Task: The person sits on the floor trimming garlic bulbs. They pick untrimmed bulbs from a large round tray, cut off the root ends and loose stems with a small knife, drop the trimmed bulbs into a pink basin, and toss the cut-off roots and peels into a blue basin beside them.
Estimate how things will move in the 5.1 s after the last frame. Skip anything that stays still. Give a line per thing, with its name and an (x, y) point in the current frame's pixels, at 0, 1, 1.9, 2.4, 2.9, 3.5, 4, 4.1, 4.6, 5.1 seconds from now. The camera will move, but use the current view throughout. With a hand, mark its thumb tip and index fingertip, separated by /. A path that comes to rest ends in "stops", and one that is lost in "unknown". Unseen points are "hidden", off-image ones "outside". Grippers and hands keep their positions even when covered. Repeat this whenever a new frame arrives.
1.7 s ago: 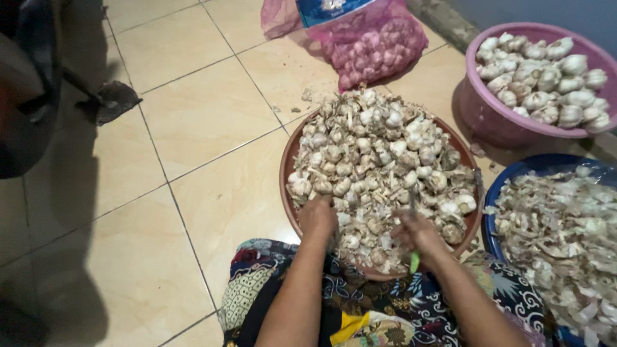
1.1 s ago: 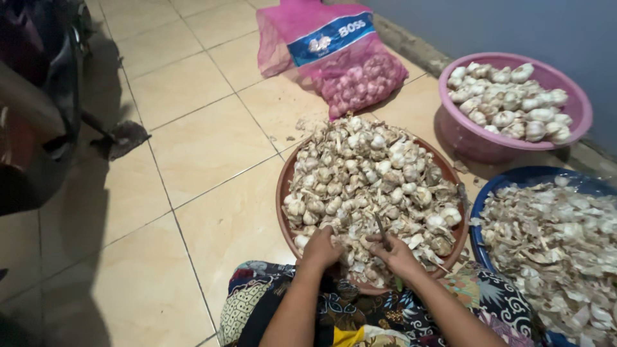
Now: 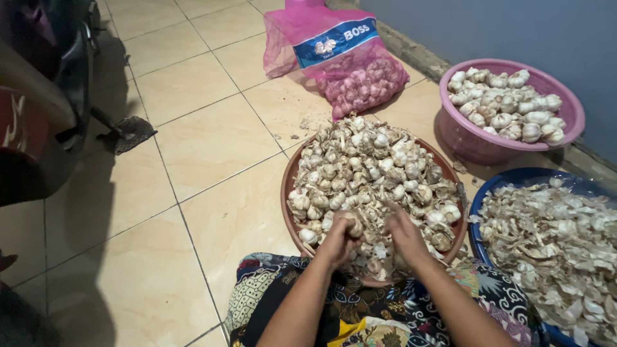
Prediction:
small knife with green handle: hidden (367, 223) (384, 227) (386, 229) (387, 229) (390, 239) (393, 226) (391, 223) (391, 223) (397, 220)
garlic bulb: (353, 225) (365, 233) (360, 236) (363, 239) (360, 237) (370, 233) (368, 227) (367, 232) (355, 226) (365, 232)
left hand: (350, 220)/(352, 212) (373, 239)/(355, 223) (355, 224)/(356, 227) (351, 221)/(356, 216) (359, 225)/(357, 219) (349, 218)/(351, 223) (364, 226)/(367, 221) (367, 234)/(364, 222) (351, 218)/(354, 217) (358, 223)/(356, 219)
right hand: (387, 217)/(387, 200) (373, 228)/(373, 226) (360, 239)/(367, 230) (373, 232)/(377, 231) (367, 234)/(368, 235) (377, 238)/(374, 226) (376, 227)/(377, 229) (380, 223)/(379, 232) (375, 235)/(378, 222) (383, 229)/(382, 217)

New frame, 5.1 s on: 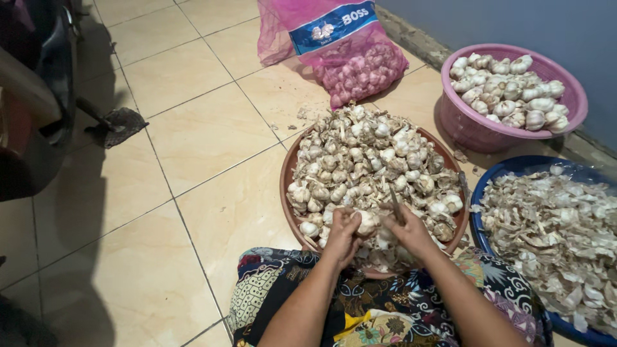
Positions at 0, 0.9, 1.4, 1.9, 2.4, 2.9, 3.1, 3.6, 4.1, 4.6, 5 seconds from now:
small knife with green handle: (397, 210) (381, 221) (382, 218) (389, 219) (486, 149) (377, 211) (333, 194) (342, 192) (357, 200) (342, 198) (346, 201)
handful of garlic peels: hidden hidden hidden hidden hidden hidden hidden (377, 242) (388, 227) (419, 221) (499, 205)
left hand: (358, 214)/(356, 210) (364, 221)/(361, 221) (355, 215)/(361, 214) (356, 215)/(360, 216) (353, 214)/(352, 221) (383, 235)/(378, 222) (347, 212)/(344, 213) (351, 213)/(345, 208) (369, 223)/(366, 219) (360, 220)/(356, 215) (357, 214)/(348, 204)
right hand: (383, 219)/(382, 208) (364, 230)/(363, 224) (368, 219)/(370, 221) (372, 231)/(375, 219) (465, 146)/(467, 144) (398, 193)/(390, 179) (358, 238)/(372, 196) (377, 247)/(373, 224) (381, 217)/(379, 206) (417, 204)/(420, 203) (476, 207)/(493, 193)

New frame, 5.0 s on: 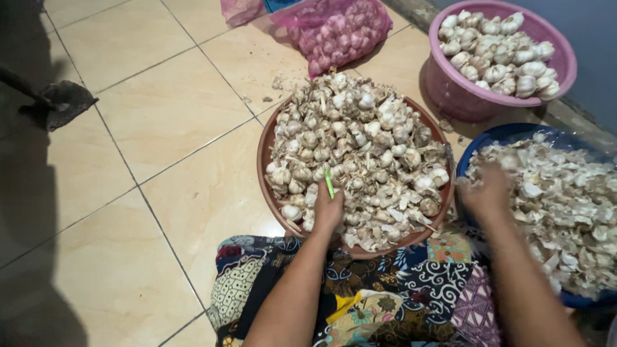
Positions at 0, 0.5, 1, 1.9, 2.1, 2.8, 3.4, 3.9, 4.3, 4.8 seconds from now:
small knife with green handle: (328, 177) (325, 177) (326, 170) (396, 194) (381, 191) (371, 190) (362, 189) (373, 192) (378, 186) (378, 188)
handful of garlic peels: hidden (352, 234) (483, 183) hidden hidden hidden hidden hidden hidden hidden
garlic bulb: hidden hidden hidden (353, 194) (353, 196) (356, 200) (363, 209) (356, 206) (361, 208) (359, 199)
left hand: (340, 191)/(331, 181) (337, 193)/(332, 186) (341, 193)/(336, 187) (354, 196)/(352, 187) (357, 199)/(351, 186) (360, 202)/(354, 197) (365, 207)/(357, 203) (350, 194)/(351, 199) (363, 208)/(355, 195) (353, 197)/(356, 187)
right hand: (459, 178)/(476, 163) (338, 252)/(345, 247) (458, 186)/(478, 180) (389, 195)/(389, 184) (376, 202)/(377, 180) (370, 196)/(367, 193) (369, 187)/(367, 181) (362, 200)/(362, 192) (366, 193)/(369, 190) (367, 198)/(369, 199)

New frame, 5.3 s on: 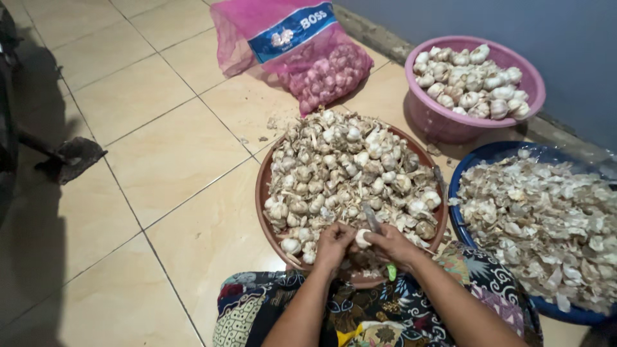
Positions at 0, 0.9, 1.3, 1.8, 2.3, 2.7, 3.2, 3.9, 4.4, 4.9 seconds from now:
small knife with green handle: (375, 227) (373, 222) (372, 220) (380, 217) hidden hidden hidden (349, 214) (387, 224) (363, 226)
garlic bulb: (363, 238) (388, 124) (400, 68) stops
garlic bulb: hidden (342, 232) (354, 230) (354, 234) (346, 231) (350, 232) (353, 236) (350, 230) (353, 222) (347, 243)
left hand: (354, 230)/(354, 234) (326, 220)/(323, 220) (345, 220)/(346, 219) (353, 224)/(353, 219) (342, 223)/(344, 219) (341, 220)/(346, 217) (347, 228)/(349, 229) (359, 233)/(343, 218) (358, 233)/(349, 209) (344, 228)/(344, 229)
right hand: (364, 234)/(362, 236) (353, 257)/(357, 242) (361, 230)/(360, 229) (363, 226)/(367, 213) (361, 224)/(365, 205) (364, 229)/(355, 211) (361, 228)/(359, 222) (358, 216)/(356, 219) (377, 216)/(377, 203) (346, 238)/(348, 230)

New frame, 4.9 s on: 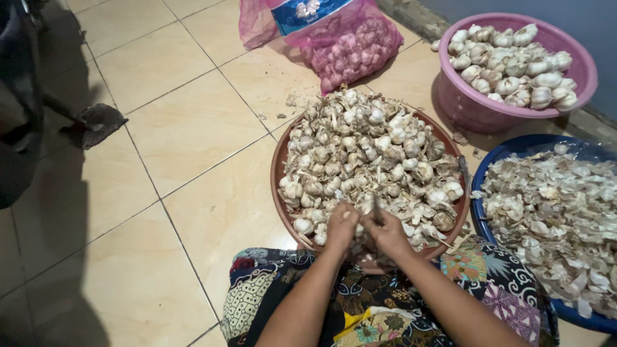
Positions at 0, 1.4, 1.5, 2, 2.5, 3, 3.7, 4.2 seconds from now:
small knife with green handle: (377, 211) (383, 213) (373, 218) (381, 224) (367, 212) (410, 206) (421, 193) (394, 219)
garlic bulb: (360, 227) (354, 216) (356, 218) (362, 230) (359, 226) (397, 200) hidden hidden
left hand: (357, 212)/(357, 213) (337, 197)/(353, 202) (339, 196)/(356, 204) (358, 204)/(367, 212) (350, 204)/(360, 210) (362, 209)/(353, 207) (348, 237)/(349, 235) (362, 224)/(358, 220)
right hand: (359, 222)/(361, 215) (381, 210)/(375, 198) (375, 224)/(369, 206) (376, 229)/(373, 220) (374, 222)/(369, 209) (391, 203)/(392, 207) (412, 191)/(412, 182) (386, 223)/(386, 215)

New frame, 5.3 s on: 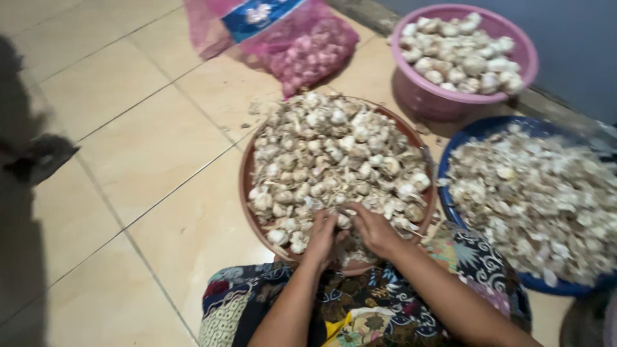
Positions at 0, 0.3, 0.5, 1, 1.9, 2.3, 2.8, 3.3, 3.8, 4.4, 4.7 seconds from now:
small knife with green handle: hidden hidden hidden hidden (364, 204) (357, 205) (373, 204) (361, 202) (361, 206) (368, 199) (373, 192)
garlic bulb: (343, 221) (348, 223) (353, 225) (356, 221) (343, 221) (342, 220) (341, 217) (347, 218) (351, 219) (356, 222) (359, 218)
left hand: (335, 215)/(336, 216) (344, 220)/(340, 218) (360, 227)/(349, 219) (348, 224)/(357, 210) (339, 209)/(342, 210) (329, 208)/(335, 211) (336, 209)/(339, 208) (352, 225)/(339, 207) (356, 232)/(345, 205) (360, 228)/(355, 212) (354, 224)/(348, 208)
right hand: (354, 218)/(346, 205) (354, 215)/(351, 210) (358, 203)/(356, 199) (366, 197)/(369, 199) (353, 218)/(352, 212) (346, 217)/(347, 211) (356, 210)/(359, 201) (354, 215)/(356, 198) (354, 211)/(356, 199) (357, 204)/(355, 205) (359, 199)/(363, 199)

